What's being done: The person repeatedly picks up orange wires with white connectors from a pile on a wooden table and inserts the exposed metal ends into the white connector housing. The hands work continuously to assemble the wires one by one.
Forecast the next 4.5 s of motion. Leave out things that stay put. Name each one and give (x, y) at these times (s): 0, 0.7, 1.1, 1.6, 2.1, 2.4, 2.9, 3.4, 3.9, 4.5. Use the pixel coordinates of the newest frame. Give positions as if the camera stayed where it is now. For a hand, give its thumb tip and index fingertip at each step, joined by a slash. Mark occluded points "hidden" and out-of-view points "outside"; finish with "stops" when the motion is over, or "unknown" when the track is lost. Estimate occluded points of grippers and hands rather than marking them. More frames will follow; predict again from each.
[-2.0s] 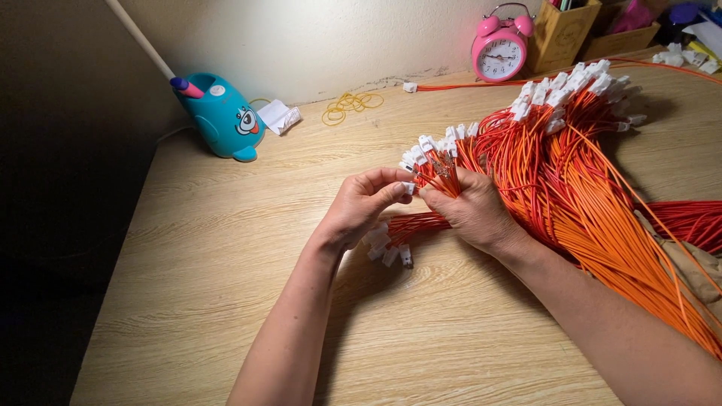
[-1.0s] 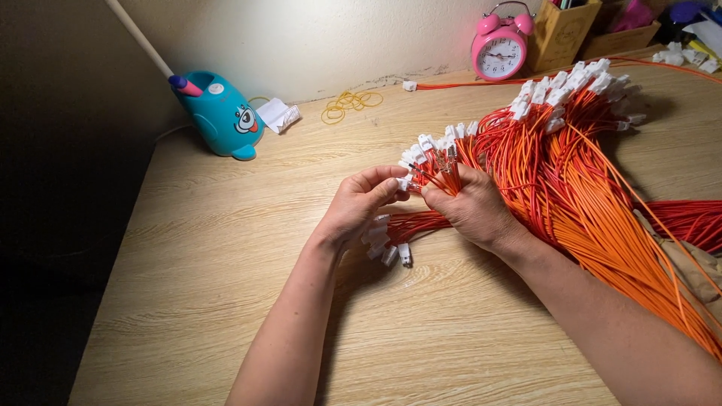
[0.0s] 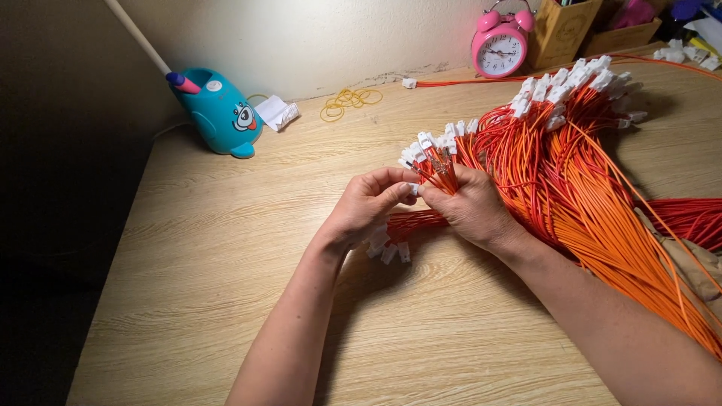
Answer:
bunch of orange and red wires with metal ends: (442, 177) (439, 177) (432, 180) (441, 172) (451, 165) (444, 170) (440, 171) (430, 187) (422, 184) (423, 185)
white connector housing: (414, 189) (406, 177) (406, 176) hidden hidden hidden hidden hidden hidden hidden
left hand: (410, 185)/(417, 174) (398, 182)/(400, 173) (400, 162)/(405, 153) (402, 164)/(405, 170) (401, 165)/(403, 171) (400, 164)/(402, 165) (399, 202)/(393, 205) (399, 182)/(401, 166) (398, 208)/(393, 198) (405, 202)/(403, 207)
right hand: (423, 192)/(428, 192) (422, 181)/(426, 190) (413, 187)/(427, 206) (423, 178)/(428, 190) (436, 159)/(435, 182) (419, 176)/(425, 180) (420, 174)/(421, 184) (408, 194)/(410, 197) (413, 194)/(418, 196) (415, 196)/(420, 201)

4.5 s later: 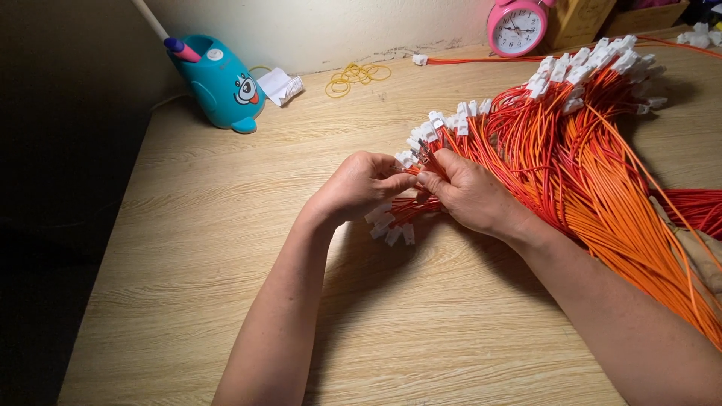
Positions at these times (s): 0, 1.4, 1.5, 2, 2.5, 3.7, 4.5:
left hand: (412, 183)/(409, 188) (395, 189)/(387, 192) (399, 196)/(391, 197) (403, 195)/(405, 182) (393, 176)/(402, 164) (393, 157)/(399, 165) (391, 155)/(399, 168)
right hand: (422, 177)/(427, 182) (417, 183)/(427, 196) (417, 182)/(427, 196) (422, 181)/(431, 197) (429, 188)/(434, 198) (426, 184)/(432, 191) (427, 183)/(433, 188)

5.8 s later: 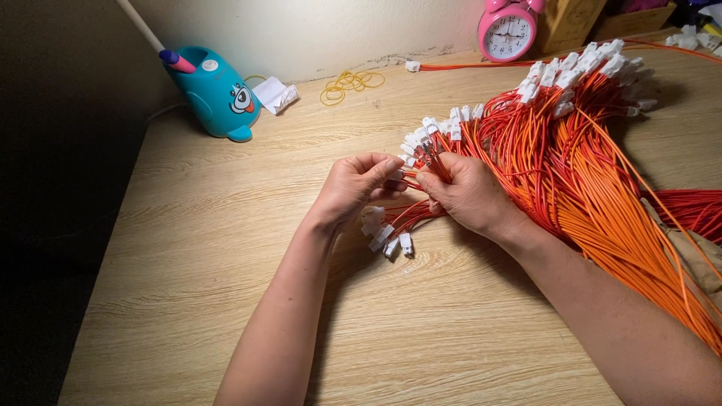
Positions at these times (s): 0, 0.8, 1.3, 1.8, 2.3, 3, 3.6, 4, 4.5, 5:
white connector housing: (396, 176) (403, 182) (401, 176) (406, 180) (407, 181) (406, 180) (409, 185) stops
left hand: (397, 162)/(402, 164) (403, 180)/(408, 169) (403, 178)/(405, 164) (404, 181)/(410, 168) (405, 182)/(409, 169) (404, 181)/(409, 169) (407, 185)/(413, 173) stops

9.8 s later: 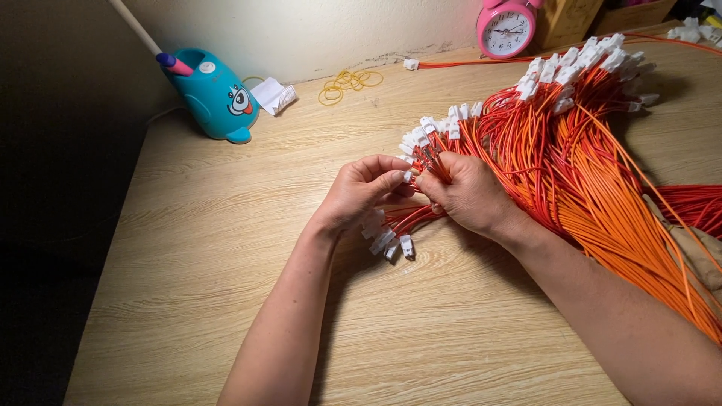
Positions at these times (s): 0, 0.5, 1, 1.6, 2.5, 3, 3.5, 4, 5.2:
left hand: (403, 176)/(408, 167) (400, 176)/(405, 167) (402, 180)/(407, 169) (393, 173)/(398, 163) (390, 174)/(395, 164) (389, 170)/(393, 162) (393, 171)/(397, 163) (397, 176)/(401, 166) (386, 174)/(398, 167)

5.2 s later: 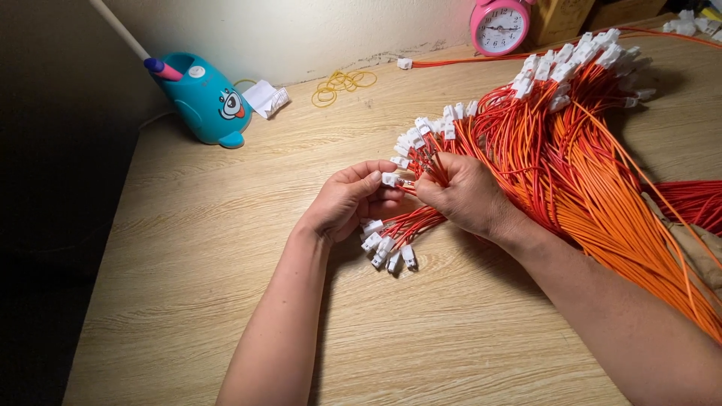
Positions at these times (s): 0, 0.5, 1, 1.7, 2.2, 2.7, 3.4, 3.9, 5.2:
bunch of orange and red wires with metal ends: (434, 170) (431, 173) (432, 170) (431, 170) (436, 163) (416, 191) (410, 200) (419, 182) (418, 182)
white connector housing: (390, 179) (393, 180) (397, 175) (400, 177) (397, 166) (394, 163) (392, 181) (392, 185) hidden
left hand: (381, 176)/(393, 169) (381, 175)/(392, 166) (386, 169)/(394, 161) (404, 179)/(402, 162) (394, 168)/(392, 152) (399, 163)/(392, 151) (384, 181)/(392, 177) (388, 184)/(399, 178) (401, 186)/(397, 188)
right hand: (421, 188)/(423, 192) (416, 189)/(423, 192) (418, 181)/(426, 189) (417, 178)/(426, 189) (419, 169)/(425, 184) (403, 194)/(400, 192) (402, 213)/(410, 215) (416, 194)/(414, 196) (411, 191)/(410, 185)

